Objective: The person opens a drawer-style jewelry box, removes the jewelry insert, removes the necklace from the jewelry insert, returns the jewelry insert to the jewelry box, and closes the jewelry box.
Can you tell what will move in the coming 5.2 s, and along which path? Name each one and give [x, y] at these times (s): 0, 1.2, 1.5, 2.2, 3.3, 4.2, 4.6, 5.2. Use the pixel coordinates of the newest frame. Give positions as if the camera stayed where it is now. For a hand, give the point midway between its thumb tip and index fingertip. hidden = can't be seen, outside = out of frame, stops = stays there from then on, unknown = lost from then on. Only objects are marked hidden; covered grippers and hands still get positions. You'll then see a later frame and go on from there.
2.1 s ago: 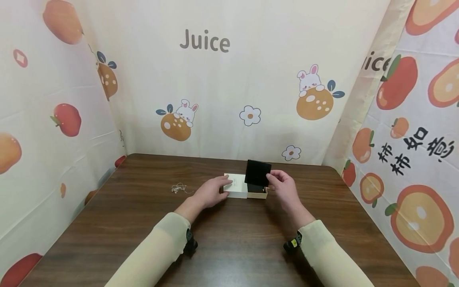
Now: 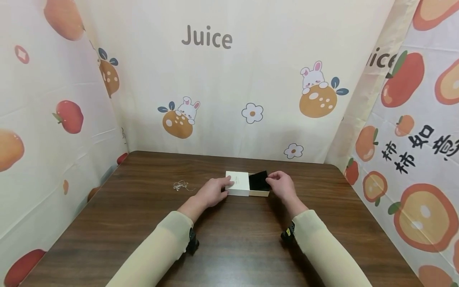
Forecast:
right hand: [269, 179] [270, 189] [270, 189] [268, 189] [265, 189] [265, 190] [264, 191] [259, 189]

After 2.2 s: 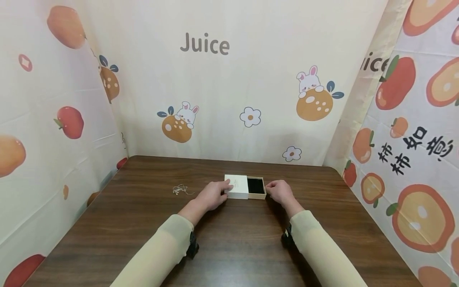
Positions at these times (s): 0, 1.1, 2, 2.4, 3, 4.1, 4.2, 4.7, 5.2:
right hand: [267, 191] [264, 192] [264, 193] [263, 193] [258, 192] [250, 193] [250, 193] [250, 193] [265, 189]

